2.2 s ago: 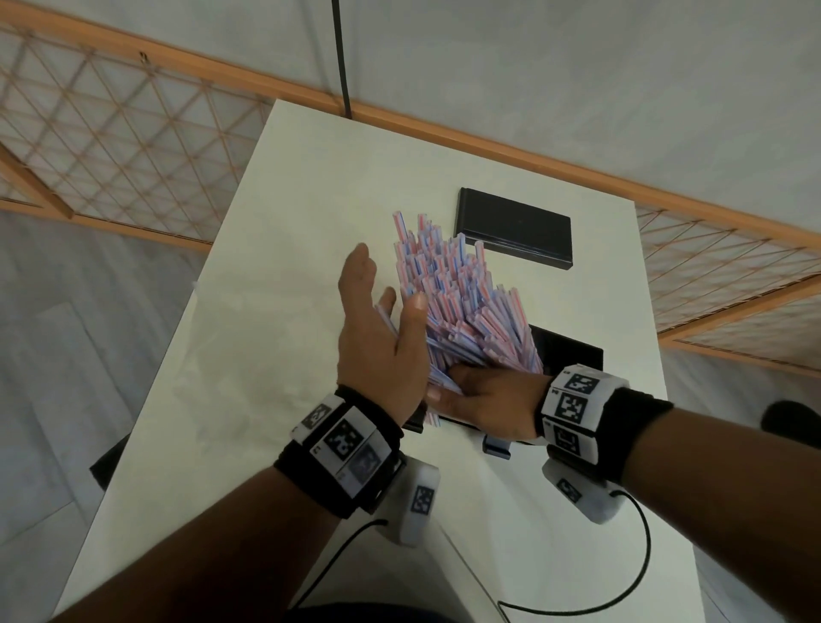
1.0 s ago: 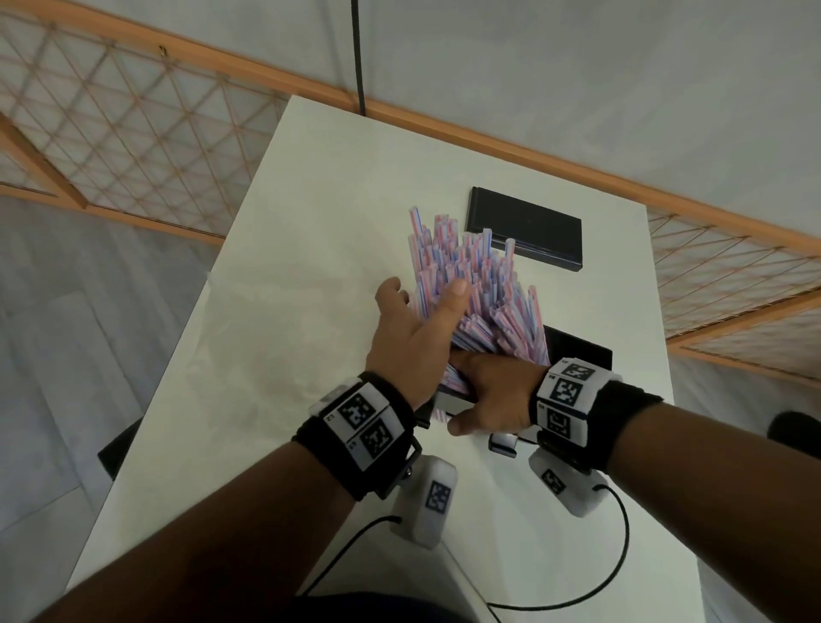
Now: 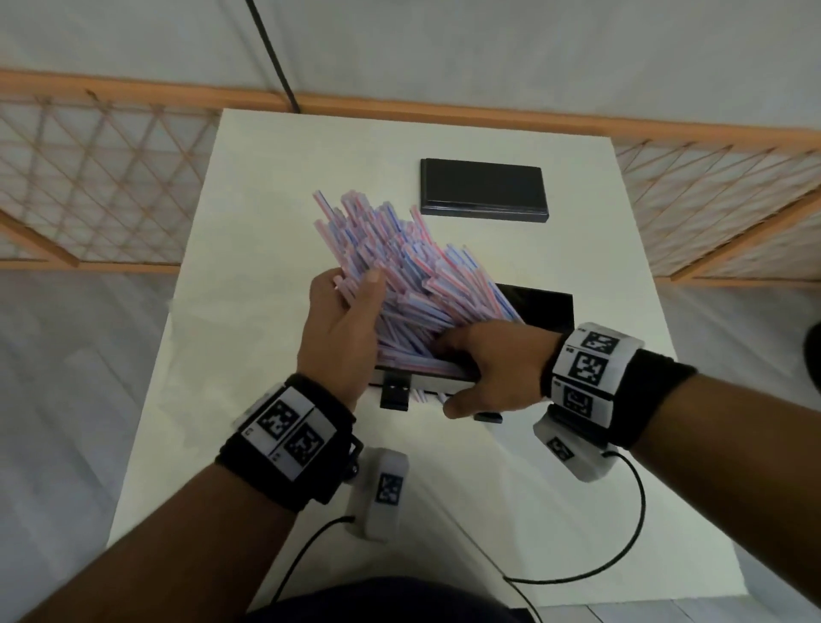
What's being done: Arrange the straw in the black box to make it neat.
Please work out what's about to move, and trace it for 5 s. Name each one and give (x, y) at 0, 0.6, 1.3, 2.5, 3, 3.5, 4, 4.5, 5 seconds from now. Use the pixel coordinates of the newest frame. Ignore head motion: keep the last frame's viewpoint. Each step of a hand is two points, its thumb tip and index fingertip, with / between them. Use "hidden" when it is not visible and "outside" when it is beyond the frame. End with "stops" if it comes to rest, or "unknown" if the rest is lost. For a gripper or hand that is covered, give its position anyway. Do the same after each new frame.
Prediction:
bundle of pink and blue striped straws: (408, 283) (417, 264) (413, 264) (417, 264) (417, 270) (419, 280) (421, 266) stops
left hand: (371, 268)/(367, 287) (390, 260)/(358, 270) (378, 238)/(295, 217) (367, 250)/(307, 225) (419, 280)/(346, 252) (410, 298)/(369, 279) (395, 255)/(323, 221) (393, 263)/(311, 231) (377, 250)/(327, 245)
right hand: (438, 412)/(442, 371) (399, 407)/(393, 346) (360, 356)/(364, 325) (370, 360)/(406, 355) (438, 381)/(440, 342) (442, 391)/(451, 367) (388, 390)/(408, 335) (409, 390)/(444, 357) (411, 393)/(413, 351)

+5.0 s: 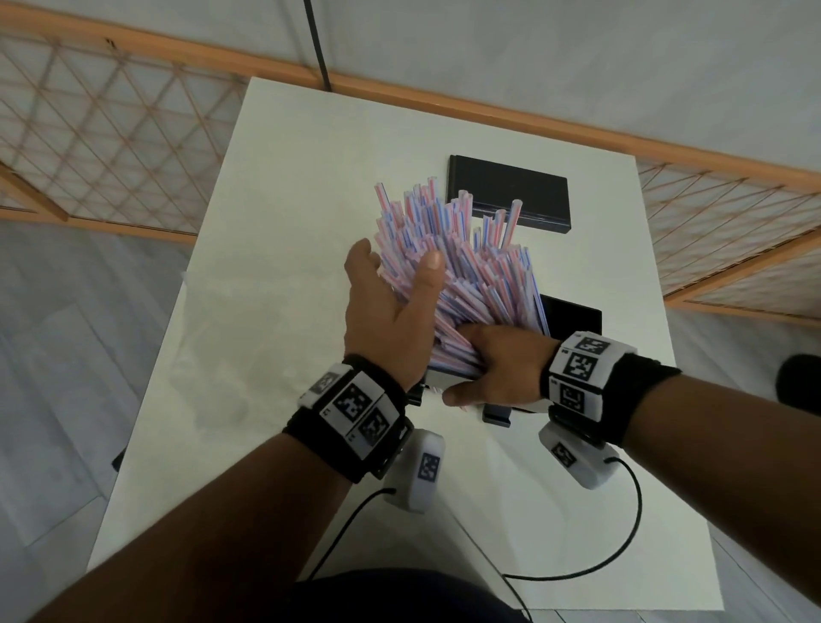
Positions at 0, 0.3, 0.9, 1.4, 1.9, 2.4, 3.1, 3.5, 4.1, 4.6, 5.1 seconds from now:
left hand: (433, 249)/(370, 236) (438, 247)/(394, 226) (403, 237)/(380, 265) (457, 256)/(417, 280) (445, 254)/(359, 225) (453, 254)/(367, 239) (429, 257)/(390, 262) (444, 264)/(376, 255) (448, 263)/(391, 244) (454, 269)/(407, 241) (426, 247)/(379, 244)
right hand: (438, 394)/(439, 350) (419, 383)/(442, 359) (469, 396)/(483, 367) (436, 388)/(470, 374) (414, 368)/(414, 353) (417, 368)/(467, 366) (468, 399)/(470, 374) (454, 380)/(467, 361) (445, 404)/(455, 371) (427, 391)/(435, 336) (462, 396)/(456, 348)

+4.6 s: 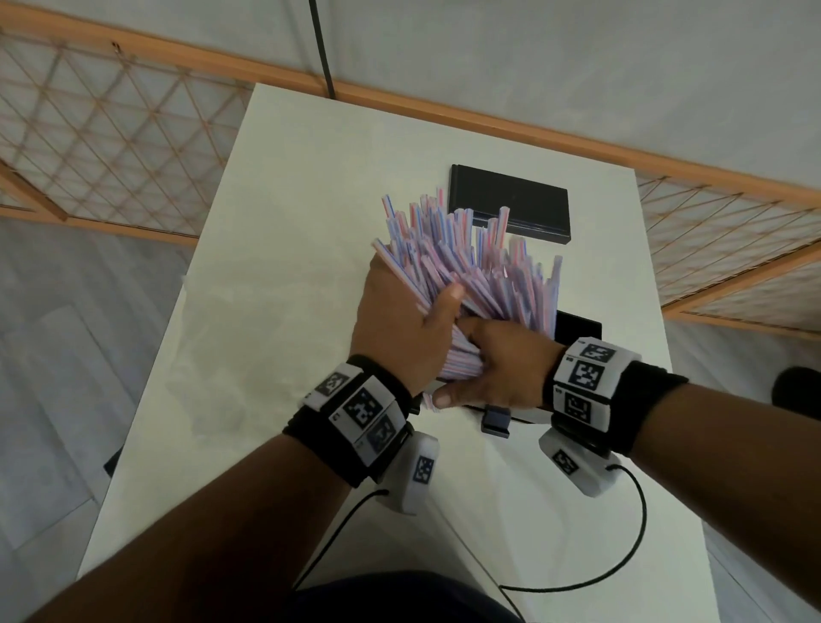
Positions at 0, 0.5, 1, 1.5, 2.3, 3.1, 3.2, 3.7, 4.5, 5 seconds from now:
bundle of pink and blue striped straws: (467, 277) (466, 295) (466, 291) (466, 283) (461, 300) (470, 281) (470, 280) (470, 293) (476, 295) (475, 300)
left hand: (456, 281)/(410, 251) (429, 259)/(382, 253) (454, 268)/(414, 273) (462, 278)/(431, 272) (394, 247)/(333, 225) (456, 277)/(411, 276) (456, 277)/(416, 277) (455, 269)/(426, 275) (445, 277)/(375, 253) (464, 269)/(399, 264)
right hand: (427, 403)/(435, 346) (462, 408)/(456, 358) (451, 385)/(457, 372) (428, 357)/(426, 332) (483, 394)/(493, 374) (427, 378)/(450, 370) (414, 387)/(429, 366) (429, 394)/(461, 386) (443, 405)/(462, 357) (455, 404)/(478, 390)

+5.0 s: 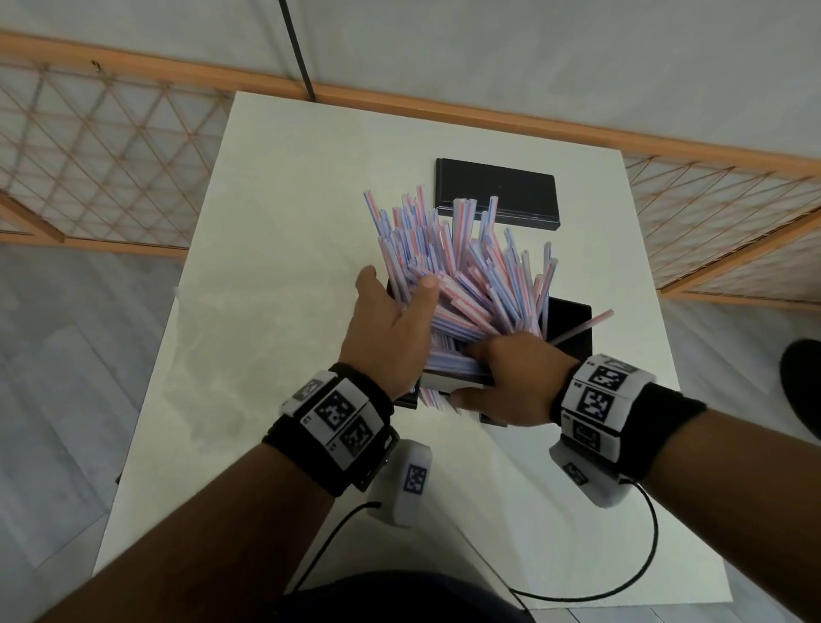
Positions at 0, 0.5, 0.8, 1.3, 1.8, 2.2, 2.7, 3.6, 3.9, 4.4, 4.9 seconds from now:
left hand: (442, 258)/(383, 260) (451, 264)/(410, 256) (433, 264)/(393, 252) (440, 301)/(401, 282) (427, 241)/(379, 247) (439, 254)/(392, 269) (440, 253)/(402, 278) (443, 303)/(404, 283) (403, 241)/(332, 221) (325, 240)/(342, 231) (359, 257)/(381, 262)
right hand: (447, 395)/(470, 380) (432, 392)/(441, 359) (433, 393)/(435, 356) (430, 387)/(460, 356) (490, 408)/(493, 399) (481, 393)/(492, 372) (438, 403)/(447, 362) (432, 383)/(464, 350) (450, 383)/(461, 346) (423, 363)/(452, 353) (431, 363)/(453, 350)

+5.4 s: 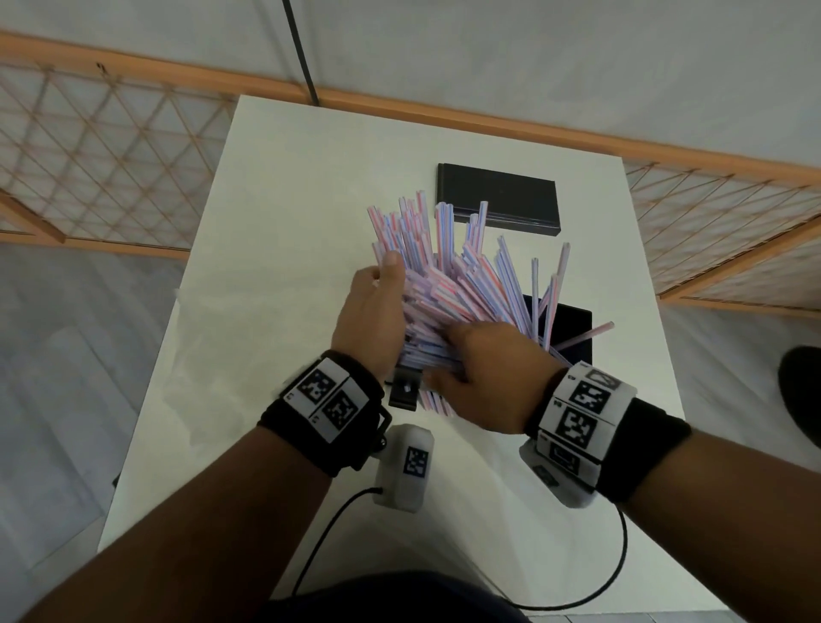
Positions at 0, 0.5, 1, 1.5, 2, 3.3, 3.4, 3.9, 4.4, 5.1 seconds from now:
bundle of pink and blue striped straws: (452, 285) (460, 309) (465, 309) (462, 305) (457, 303) (449, 301) (446, 304) (451, 308) (455, 302) (446, 298)
left hand: (400, 238)/(405, 278) (420, 272)/(352, 232) (429, 288)/(365, 246) (418, 281)/(376, 250) (427, 274)/(373, 245) (406, 252)/(377, 247) (405, 250)/(378, 246) (404, 252)/(370, 253) (400, 255)/(380, 266) (416, 265)/(405, 273)
right hand: (420, 371)/(448, 356) (430, 427)/(450, 422) (576, 397)/(606, 443) (520, 367)/(575, 341) (494, 345)/(552, 311) (488, 363)/(501, 286) (479, 351)/(488, 288) (485, 324)/(500, 293) (457, 374)/(483, 370) (431, 396)/(443, 366)

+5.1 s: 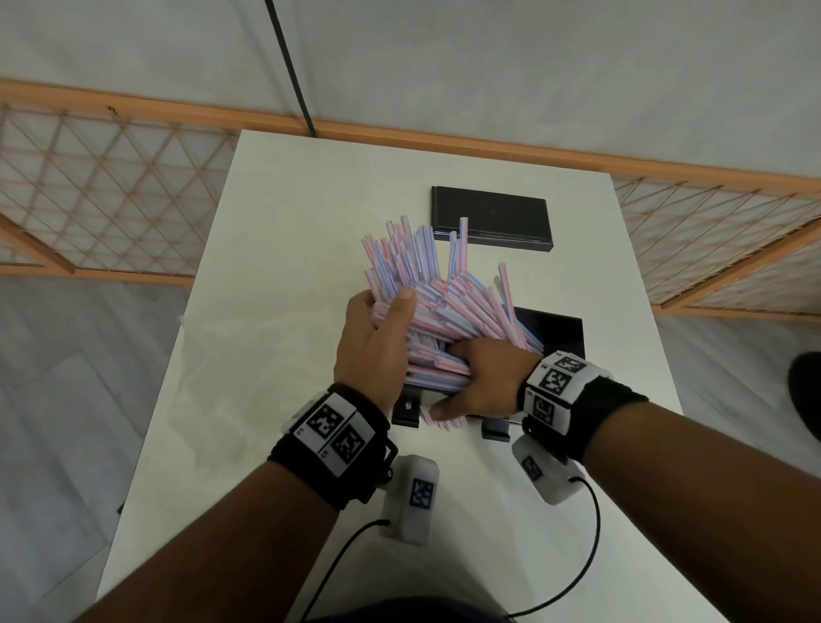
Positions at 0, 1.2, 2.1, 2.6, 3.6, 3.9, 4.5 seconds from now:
left hand: (407, 285)/(399, 293) (370, 261)/(341, 252) (375, 264)/(368, 275) (367, 267)/(343, 270) (382, 270)/(359, 274) (385, 275)/(372, 277) (388, 290)/(393, 281)
right hand: (428, 412)/(440, 382) (557, 346)/(589, 344) (481, 347)/(478, 315) (471, 332)/(511, 321) (430, 404)/(443, 387) (435, 417)/(437, 385) (441, 416)/(436, 361)

